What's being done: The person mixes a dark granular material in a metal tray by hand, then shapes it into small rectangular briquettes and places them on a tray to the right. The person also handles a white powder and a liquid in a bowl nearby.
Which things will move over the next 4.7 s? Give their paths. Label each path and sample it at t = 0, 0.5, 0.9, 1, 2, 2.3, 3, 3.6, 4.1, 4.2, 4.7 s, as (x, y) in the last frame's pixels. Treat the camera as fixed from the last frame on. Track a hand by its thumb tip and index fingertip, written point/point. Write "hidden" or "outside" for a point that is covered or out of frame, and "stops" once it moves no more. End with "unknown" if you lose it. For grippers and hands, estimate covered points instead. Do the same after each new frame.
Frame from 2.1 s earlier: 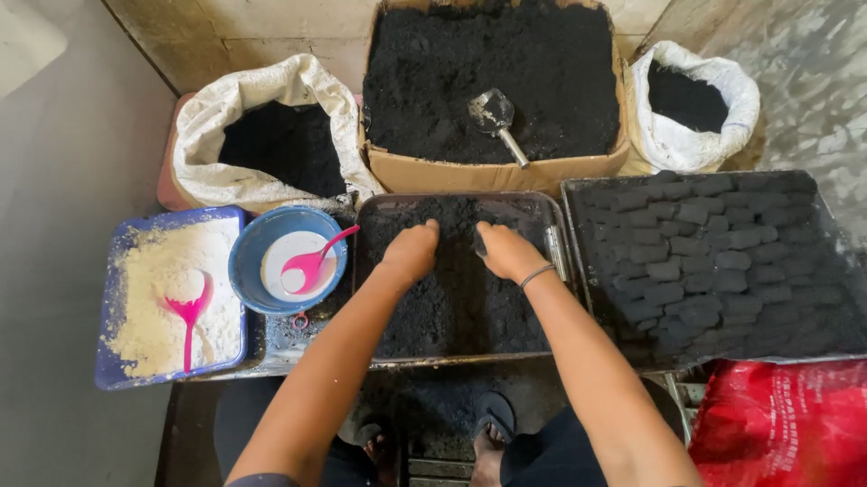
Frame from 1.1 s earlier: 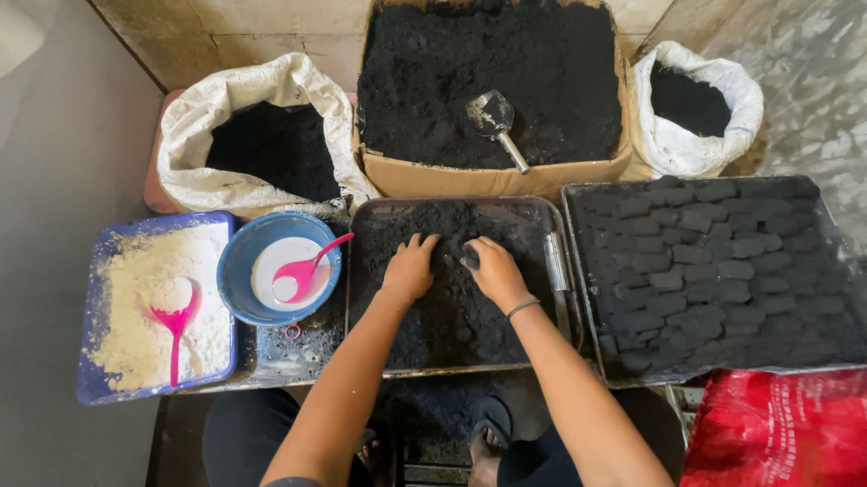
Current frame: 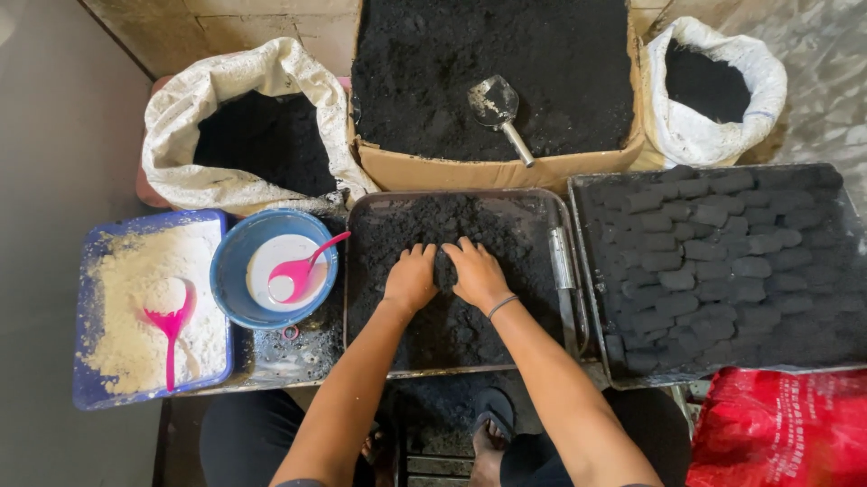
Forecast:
left hand: (433, 285)/(430, 248) (423, 264)/(436, 238) (422, 258)/(426, 234) (420, 250)/(418, 238) (447, 260)/(438, 223) (434, 273)/(429, 223) (438, 262)/(435, 228) (453, 285)/(442, 224) (431, 337)/(399, 251) (433, 327)/(407, 240) (427, 309)/(437, 236)
right hand: (459, 283)/(447, 248) (474, 258)/(455, 239) (474, 254)/(466, 234) (482, 251)/(475, 234) (475, 267)/(475, 247) (483, 269)/(474, 231) (481, 284)/(463, 237) (468, 297)/(448, 243) (462, 312)/(499, 236) (458, 307)/(493, 228) (460, 296)/(447, 226)

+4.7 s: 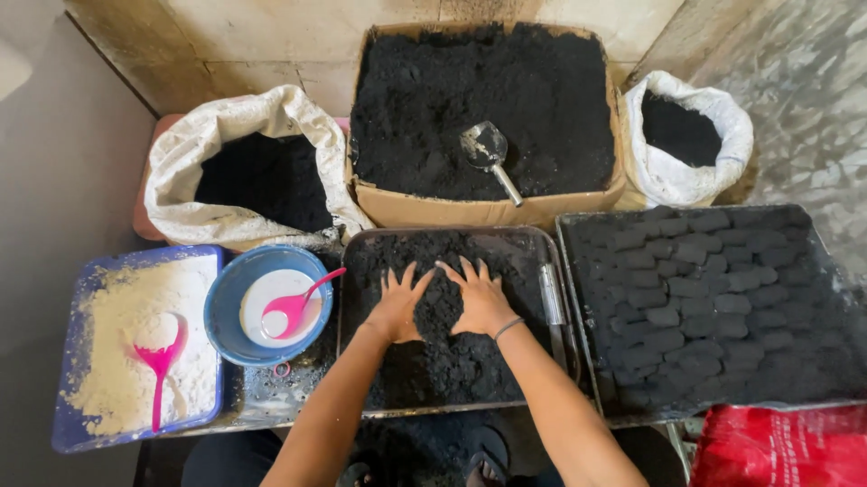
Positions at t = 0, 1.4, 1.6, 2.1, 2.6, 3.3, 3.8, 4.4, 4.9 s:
damp black charcoal mixture: (442, 306) (445, 313) (444, 314) (445, 316) (441, 315) (436, 328) (441, 322) (442, 312) (442, 308)
left hand: (420, 346)/(431, 273) (409, 287)/(422, 271) (417, 286)/(416, 284) (414, 280)/(417, 264) (416, 279)/(418, 263) (413, 432)/(409, 338) (432, 390)/(424, 307) (432, 349)/(435, 281) (421, 316)/(427, 281)
right hand: (452, 334)/(440, 264) (477, 292)/(466, 270) (470, 291)/(464, 272) (465, 297)/(465, 262) (450, 304)/(464, 265) (458, 412)/(459, 329) (449, 388)/(454, 309) (451, 349)/(448, 280) (457, 326)/(452, 278)

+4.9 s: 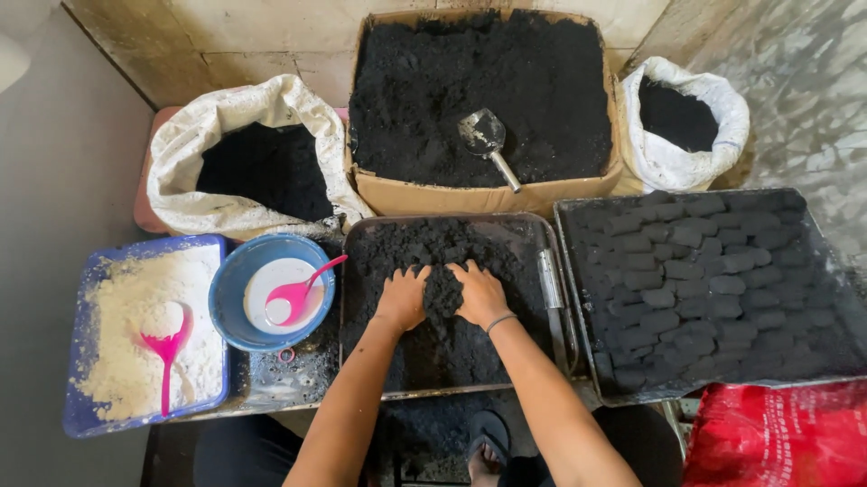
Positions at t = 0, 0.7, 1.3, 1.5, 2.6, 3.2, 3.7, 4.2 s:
left hand: (421, 302)/(427, 268) (407, 293)/(412, 273) (401, 268)/(403, 255) (410, 285)/(405, 246) (412, 382)/(406, 297) (427, 371)/(402, 289) (429, 344)/(424, 284) (410, 313)/(421, 286)
right hand: (457, 311)/(452, 264) (476, 280)/(457, 262) (453, 284)/(468, 250) (463, 293)/(469, 252) (481, 354)/(481, 278) (478, 364)/(475, 289) (471, 325)/(458, 279) (460, 318)/(463, 287)

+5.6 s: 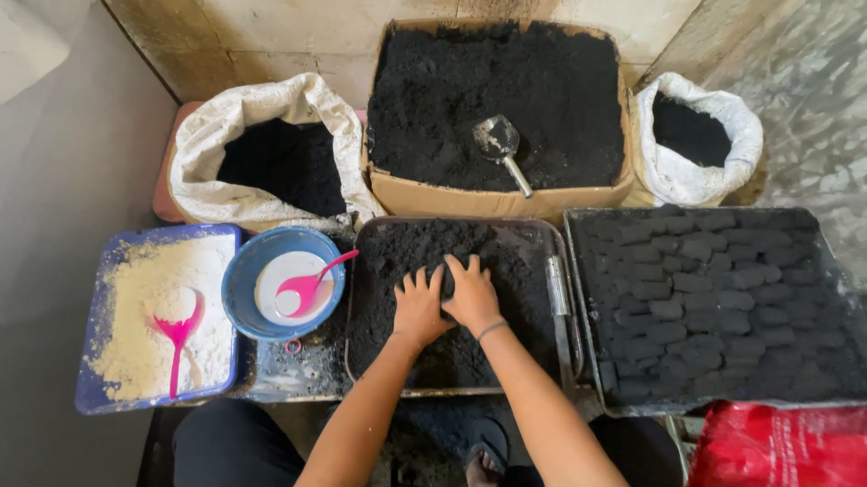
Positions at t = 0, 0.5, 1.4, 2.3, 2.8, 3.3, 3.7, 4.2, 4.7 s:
left hand: (455, 323)/(439, 266) (450, 316)/(435, 277) (440, 278)/(420, 260) (435, 271)/(423, 270) (433, 273)/(410, 250) (442, 258)/(418, 240) (432, 264)/(419, 251) (446, 253)/(419, 250) (448, 328)/(434, 274)
right hand: (446, 299)/(450, 256) (457, 305)/(457, 276) (471, 284)/(466, 267) (474, 292)/(467, 273) (475, 294)/(477, 266) (471, 286)/(473, 246) (482, 280)/(477, 246) (470, 286)/(464, 254) (463, 287)/(461, 262)

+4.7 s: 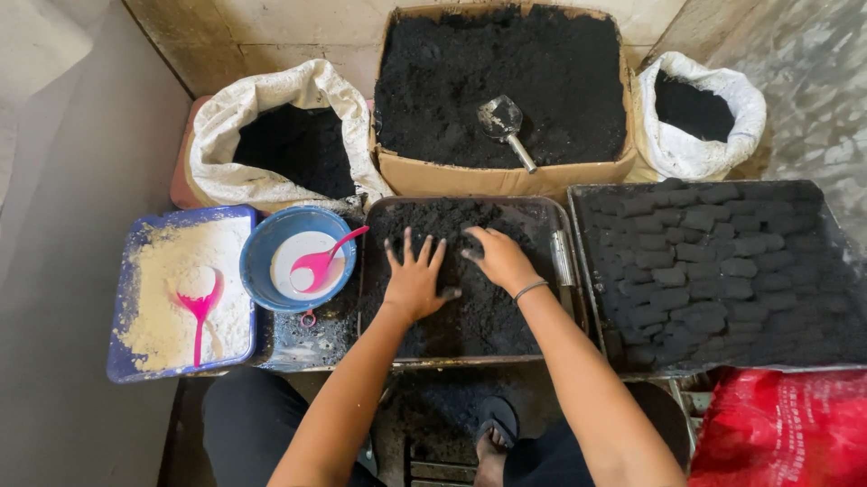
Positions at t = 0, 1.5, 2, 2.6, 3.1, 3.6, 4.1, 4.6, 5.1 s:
left hand: (455, 293)/(442, 243) (442, 305)/(448, 243) (439, 288)/(444, 251) (427, 241)/(440, 222) (426, 248)/(435, 219) (433, 221)/(437, 212) (428, 228)/(436, 217) (437, 263)/(457, 221) (437, 233)/(406, 204)
right hand: (470, 254)/(467, 232) (480, 291)/(468, 241) (470, 289)/(479, 239) (502, 243)/(486, 225) (491, 246)/(482, 210) (489, 230)/(481, 207) (495, 241)/(479, 212) (479, 252)/(467, 226) (489, 232)/(504, 209)

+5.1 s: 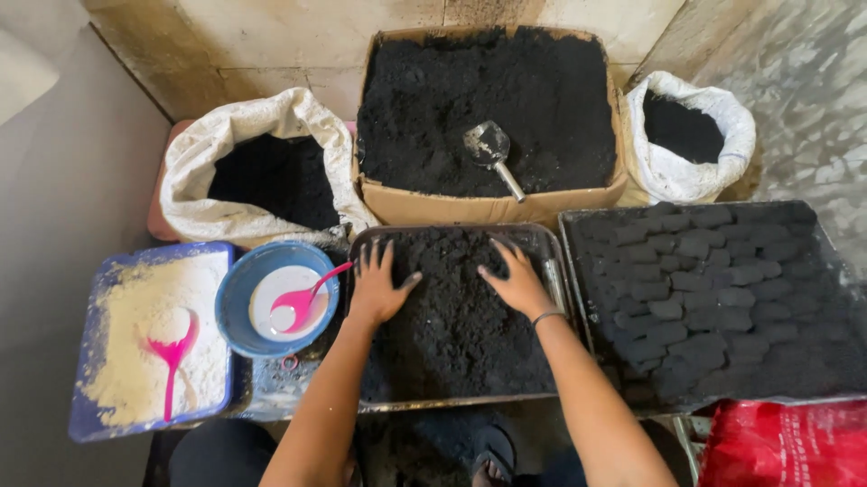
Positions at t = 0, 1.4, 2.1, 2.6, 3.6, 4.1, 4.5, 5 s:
left hand: (423, 274)/(391, 242) (443, 376)/(442, 293) (427, 340)/(434, 281) (431, 327)/(432, 284) (429, 289)/(422, 257) (429, 277)/(426, 249) (427, 293)/(427, 246) (429, 285)/(432, 265)
right hand: (478, 271)/(493, 244) (451, 371)/(452, 294) (460, 332)/(447, 274) (450, 322)/(453, 281) (459, 286)/(468, 256) (472, 284)/(466, 262) (476, 298)/(464, 259) (469, 291)/(463, 268)

